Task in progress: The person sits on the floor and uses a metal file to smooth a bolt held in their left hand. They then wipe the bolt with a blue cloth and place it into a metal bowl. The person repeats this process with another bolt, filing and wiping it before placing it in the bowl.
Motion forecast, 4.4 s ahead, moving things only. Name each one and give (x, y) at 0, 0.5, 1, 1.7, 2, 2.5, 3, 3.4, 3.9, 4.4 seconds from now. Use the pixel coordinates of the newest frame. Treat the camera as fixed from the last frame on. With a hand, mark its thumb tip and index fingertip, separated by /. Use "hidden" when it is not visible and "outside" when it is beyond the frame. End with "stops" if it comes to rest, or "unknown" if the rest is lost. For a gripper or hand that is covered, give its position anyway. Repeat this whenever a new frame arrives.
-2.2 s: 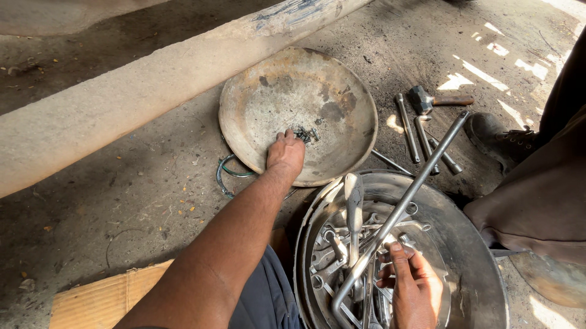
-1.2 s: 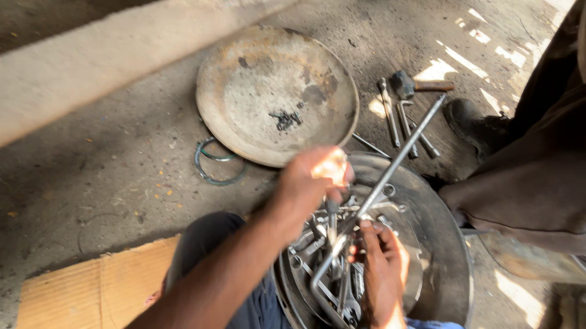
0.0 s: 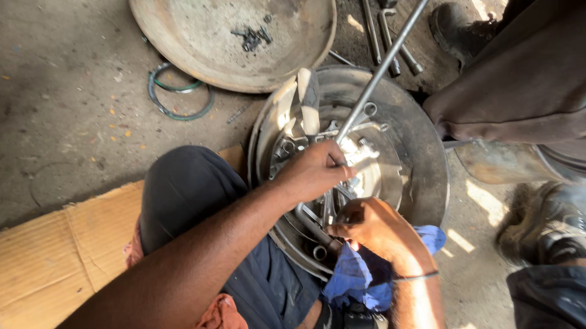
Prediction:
blue cloth: (371, 272) (373, 261) (384, 213) (348, 219) (349, 219) (354, 227) (354, 227) (355, 236) (363, 244) (360, 239)
small dark metal bolt: (348, 166) (337, 157) (350, 179) hidden hidden hidden hidden hidden hidden hidden
left hand: (353, 173)/(339, 168) (340, 168)/(337, 157) (345, 188)/(348, 181) (340, 171)/(340, 175) (340, 166)/(335, 177) (353, 161)/(340, 170) (346, 177)/(346, 170) (343, 168)/(347, 163) (352, 157)/(339, 169) (356, 159)/(349, 160)
right hand: (328, 233)/(342, 228) (343, 238)/(339, 224) (410, 170)/(425, 162) (352, 184)/(355, 169) (352, 183)/(352, 169) (356, 180)/(348, 171) (365, 176)/(358, 171) (353, 180)/(356, 171) (358, 175)/(358, 167) (363, 170)/(351, 180)

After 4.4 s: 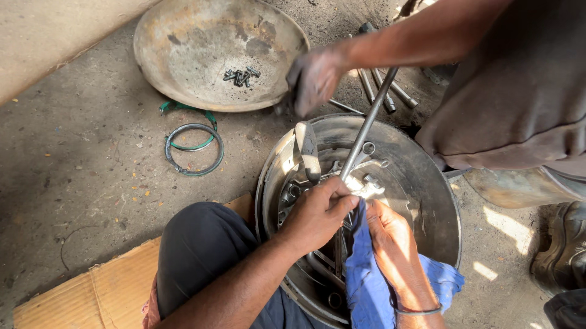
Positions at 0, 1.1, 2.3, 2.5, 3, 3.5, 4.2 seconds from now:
blue cloth: (371, 279) (380, 268) (365, 277) (369, 273) (364, 281) (365, 282) (368, 274)
left hand: (357, 199)/(350, 200) (351, 203)/(345, 194) (353, 198)/(359, 185) (349, 212)/(348, 196) (347, 210)/(343, 197) (356, 206)/(347, 209) (353, 201)/(346, 208)
right hand: (365, 208)/(356, 219) (400, 197)/(390, 196) (364, 212)/(365, 203) (379, 203)/(382, 194) (351, 214)/(351, 206) (365, 211)/(360, 208) (378, 200)/(372, 189)

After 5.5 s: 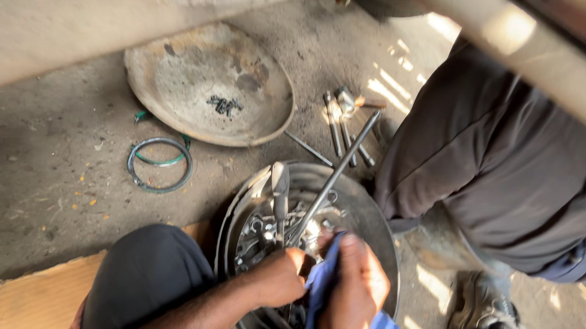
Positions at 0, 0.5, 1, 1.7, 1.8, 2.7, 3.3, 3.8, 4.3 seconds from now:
blue cloth: (322, 283) (273, 244) (278, 280) (289, 281) (294, 277) (284, 290) (287, 285) (287, 285) (291, 277)
small dark metal bolt: hidden hidden (311, 251) (338, 265) (347, 261) (309, 259) (317, 256) (313, 225) (279, 112)
left hand: (306, 281)/(305, 278) (299, 256)/(309, 268) (291, 238)/(302, 250) (296, 237)/(307, 249) (297, 238)/(307, 249) (295, 245)/(303, 250) (299, 249)/(304, 251) (300, 251)/(303, 250) (298, 253)/(304, 258)
right hand: (347, 240)/(334, 234) (280, 183)/(269, 182) (316, 249)/(313, 242) (346, 260)/(349, 256) (356, 263)/(362, 262) (302, 274)/(305, 255) (316, 266)/(318, 255) (318, 227)/(322, 218) (292, 143)/(299, 106)

